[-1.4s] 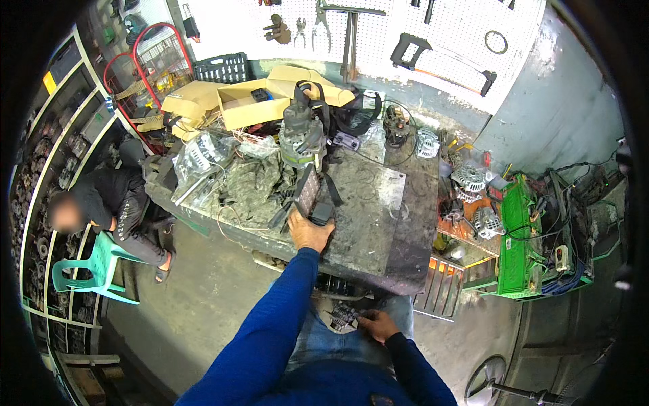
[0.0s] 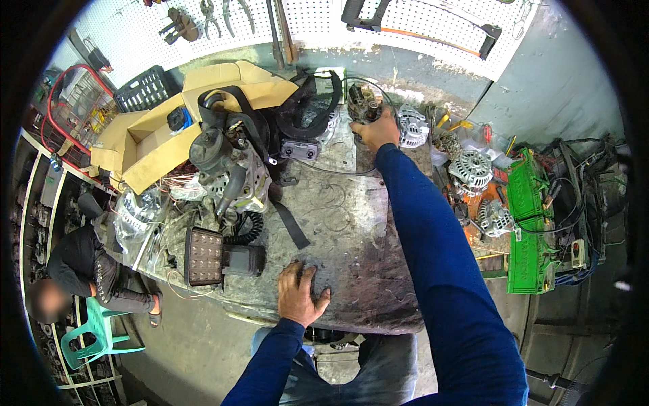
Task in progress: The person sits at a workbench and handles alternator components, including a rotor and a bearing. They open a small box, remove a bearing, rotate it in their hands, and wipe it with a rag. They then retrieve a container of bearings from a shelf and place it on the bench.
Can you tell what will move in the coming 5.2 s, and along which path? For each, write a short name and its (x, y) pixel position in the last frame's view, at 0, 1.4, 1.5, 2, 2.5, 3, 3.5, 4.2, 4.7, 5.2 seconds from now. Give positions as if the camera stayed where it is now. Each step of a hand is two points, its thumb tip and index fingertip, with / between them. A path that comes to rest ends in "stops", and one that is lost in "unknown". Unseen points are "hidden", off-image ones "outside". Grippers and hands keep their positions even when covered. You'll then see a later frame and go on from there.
dark alternator rotor: (365, 108) (375, 305) stops
silver alternator rear housing: (411, 127) (411, 127) (411, 127) (406, 121) (409, 109) (429, 257) (413, 278) (411, 286) stops
copper-wound stator assembly: (367, 107) (367, 107) (367, 107) (367, 107) (367, 107) (367, 107) (367, 107) (363, 105) (362, 114) (369, 227)
left hand: (328, 290)/(312, 268) (331, 260)/(314, 236) (332, 263)/(314, 237) (331, 268)/(313, 240) (330, 265)/(312, 239) (329, 259)/(312, 235) (331, 261)/(313, 236) (335, 272)/(318, 246) (336, 267)/(319, 245) (331, 260)/(319, 240)
right hand: (352, 128)/(384, 109) (398, 278)/(435, 219) (414, 184)/(443, 151) (396, 136)/(420, 119) (397, 133)/(423, 111) (418, 284)/(447, 256) (411, 275)/(441, 246) (372, 124)/(373, 112) (369, 126)/(365, 125) (384, 254)/(388, 238)

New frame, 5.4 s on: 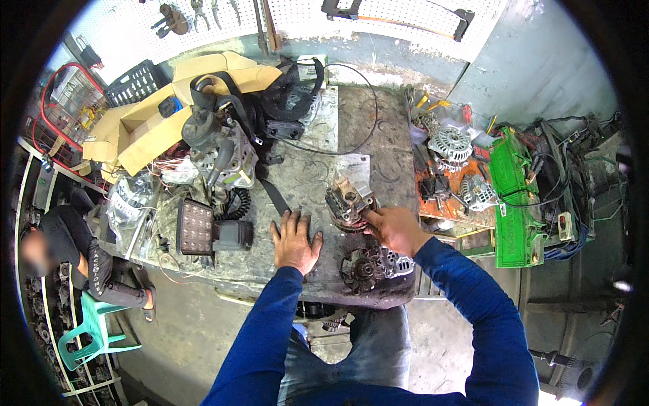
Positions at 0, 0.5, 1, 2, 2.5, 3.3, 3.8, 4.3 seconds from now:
silver spoked alternator front housing: (307, 109) (307, 109) (307, 109) (314, 99) (371, 136) (295, 248) (303, 263) (303, 263)
left hand: (318, 235)/(305, 216) (318, 236)/(304, 217) (319, 241)/(303, 221) (324, 246)/(306, 222) (319, 237)/(306, 216) (258, 345)/(246, 329) (263, 256)/(259, 239) (269, 270)/(262, 252)
right hand: (366, 231)/(370, 219) (373, 235)/(375, 228) (327, 108)/(323, 97) (299, 102)/(316, 79) (367, 154)/(383, 113) (288, 271)/(301, 231) (420, 268)/(430, 247) (348, 80)/(349, 76)

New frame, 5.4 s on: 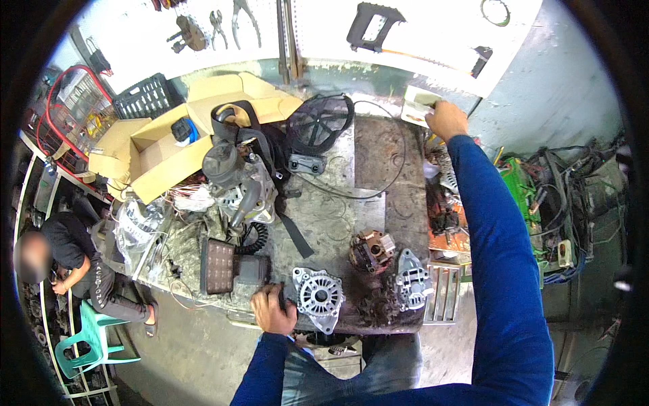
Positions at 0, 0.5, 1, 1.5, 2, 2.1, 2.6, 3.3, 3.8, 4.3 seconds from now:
small green and white box: (420, 107) (449, 353) (344, 396) (303, 292) (320, 228) (317, 238) stops
black mesh headgear with camera and cable: (317, 126) (317, 126) (317, 126) (317, 126) (317, 126) (317, 126) (324, 122) (332, 106) outside (130, 121)
left hand: (288, 302)/(278, 285) (290, 302)/(278, 288) (338, 393)/(317, 357) (298, 302)/(275, 279) (316, 243)/(295, 232) (313, 256)/(297, 239) (323, 171)/(308, 156) (329, 137)/(322, 134) outside (147, 108)/(150, 107)
right hand: (429, 114)/(436, 112) (465, 349)/(478, 335) (360, 403)/(362, 396) (381, 365)/(386, 350) (382, 360)/(385, 351) (381, 361)/(384, 351) (381, 363)/(385, 355) (380, 367)/(384, 359) (381, 359)/(386, 350) (384, 356)/(388, 347)

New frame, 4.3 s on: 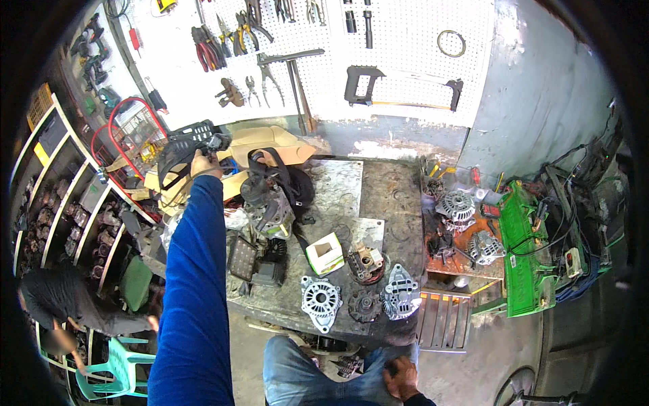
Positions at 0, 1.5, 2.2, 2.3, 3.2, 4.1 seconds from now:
black mesh headgear with camera and cable: (185, 154) (189, 177) (191, 183) (192, 184) (192, 191) (192, 191)
left hand: (199, 147)/(202, 146) (235, 130)/(237, 129) (220, 156)/(230, 166) (215, 172)/(228, 178) (308, 326)/(300, 308) (246, 342)/(228, 317)
right hand: (383, 372)/(389, 365) (383, 371)/(387, 366) (382, 372)/(388, 368) (382, 371)/(387, 366) (382, 367)/(386, 362) (412, 364)/(414, 357)

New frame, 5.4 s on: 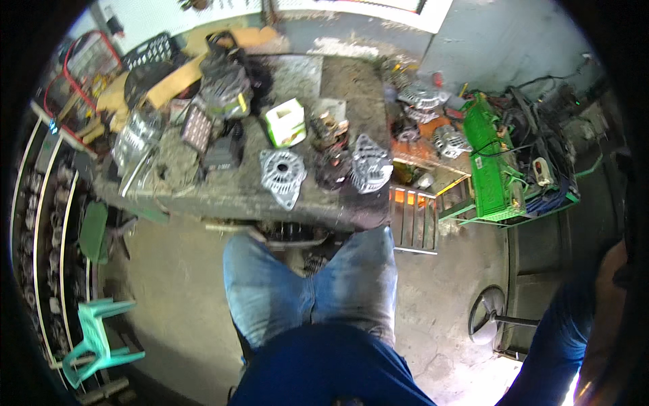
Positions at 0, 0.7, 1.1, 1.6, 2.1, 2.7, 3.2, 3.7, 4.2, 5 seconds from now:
left hand: (114, 166)/(115, 132) (108, 145)/(113, 110) (100, 122)/(108, 89) (84, 131)/(93, 94) (80, 132)/(91, 99) (79, 123)/(91, 94) (64, 121)/(79, 92) (233, 263)/(231, 256) (257, 263)/(250, 253) (255, 266)/(249, 256)
right hand: (623, 219)/(624, 190) (600, 213)/(605, 185) (579, 203)/(584, 175) (566, 199)/(573, 170) (553, 194)/(563, 166) (554, 184)/(564, 154) (547, 173)/(560, 142) (367, 265)/(373, 254) (354, 264)/(364, 253) (353, 267)/(363, 255)

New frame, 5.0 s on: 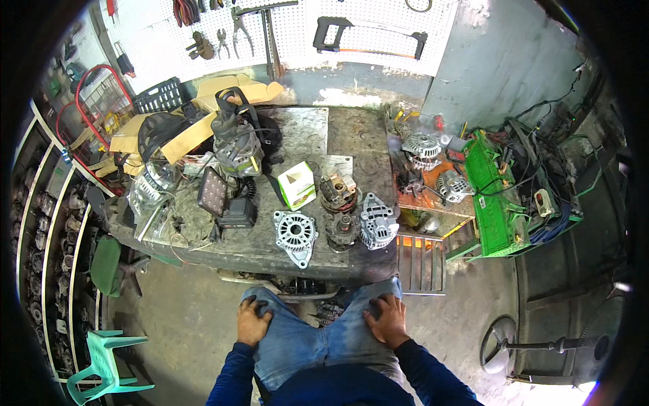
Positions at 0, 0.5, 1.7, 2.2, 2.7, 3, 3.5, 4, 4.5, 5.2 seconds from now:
small green and white box: (297, 186) (297, 186) (297, 186) (297, 181) (287, 192) (284, 182) (294, 196) (281, 186) stops
left hand: (271, 313)/(264, 303) (271, 311)/(265, 301) (271, 311)/(264, 300) (297, 191)/(278, 171) (286, 205)/(276, 185) (278, 196)/(272, 178) (286, 204)/(293, 184) (322, 195)/(315, 165) (342, 207)/(330, 173) (338, 213)/(335, 182)

